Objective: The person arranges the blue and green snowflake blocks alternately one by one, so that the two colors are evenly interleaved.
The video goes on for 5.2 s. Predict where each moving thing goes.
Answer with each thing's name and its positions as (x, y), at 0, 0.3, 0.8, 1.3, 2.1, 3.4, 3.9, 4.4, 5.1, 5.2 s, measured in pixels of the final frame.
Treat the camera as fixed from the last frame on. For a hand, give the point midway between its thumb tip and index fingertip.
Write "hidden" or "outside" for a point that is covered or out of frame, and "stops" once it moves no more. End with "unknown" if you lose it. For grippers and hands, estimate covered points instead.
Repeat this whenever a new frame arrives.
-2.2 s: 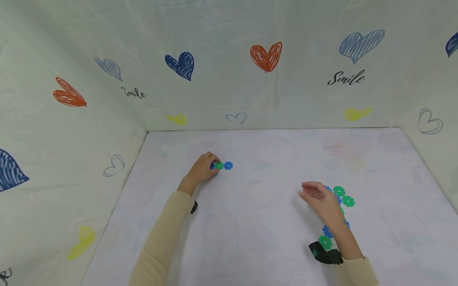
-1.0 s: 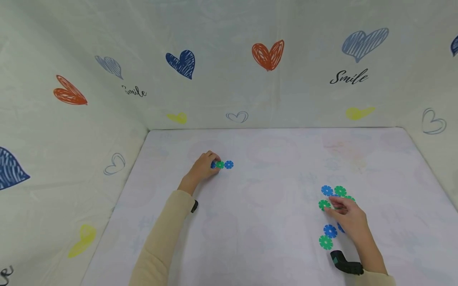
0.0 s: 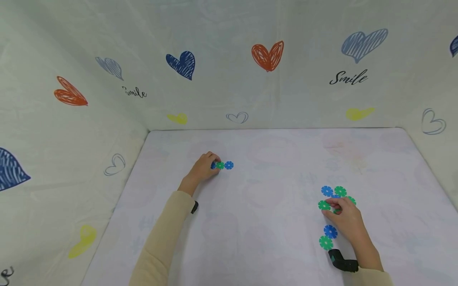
left hand: (217, 167) (217, 167) (217, 166) (221, 165) (226, 166) stops

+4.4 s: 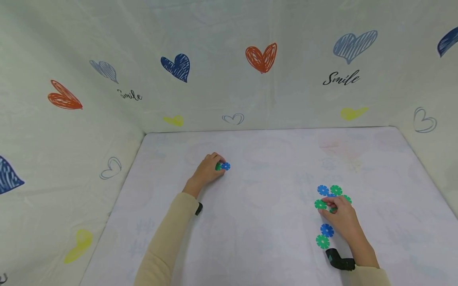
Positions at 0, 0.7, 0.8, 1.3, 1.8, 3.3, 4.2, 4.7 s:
green snowflake block: (320, 204) (320, 204) (320, 204) (312, 199) (287, 186) (239, 167) (235, 165) (235, 166)
right hand: (322, 208) (321, 208) (321, 208) (313, 202) (289, 188) (239, 168) (234, 166) (235, 167)

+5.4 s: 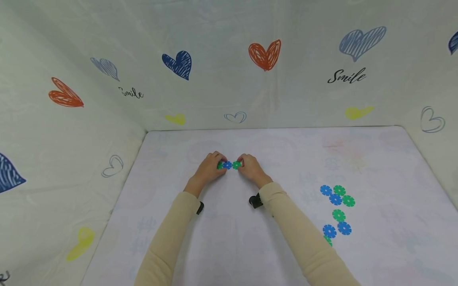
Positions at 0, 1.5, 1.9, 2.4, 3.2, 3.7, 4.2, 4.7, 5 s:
right hand: (237, 165) (236, 165) (236, 165) (237, 165) (267, 172) (304, 180) (326, 185) (331, 190) (329, 193)

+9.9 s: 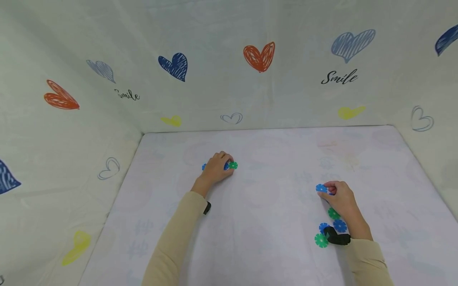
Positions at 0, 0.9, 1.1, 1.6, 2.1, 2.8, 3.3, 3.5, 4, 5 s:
blue snowflake block: (321, 188) (320, 188) (318, 186) (294, 179) (268, 173) (250, 165) (245, 165) stops
right hand: (323, 193) (322, 190) (318, 188) (295, 179) (269, 173) (249, 165) (244, 165) stops

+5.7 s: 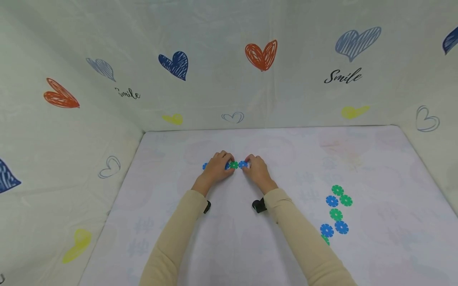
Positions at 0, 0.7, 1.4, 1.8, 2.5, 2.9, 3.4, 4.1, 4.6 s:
right hand: (243, 165) (242, 165) (242, 166) (251, 169) (295, 181) (325, 187) (350, 197) (355, 201) (350, 202)

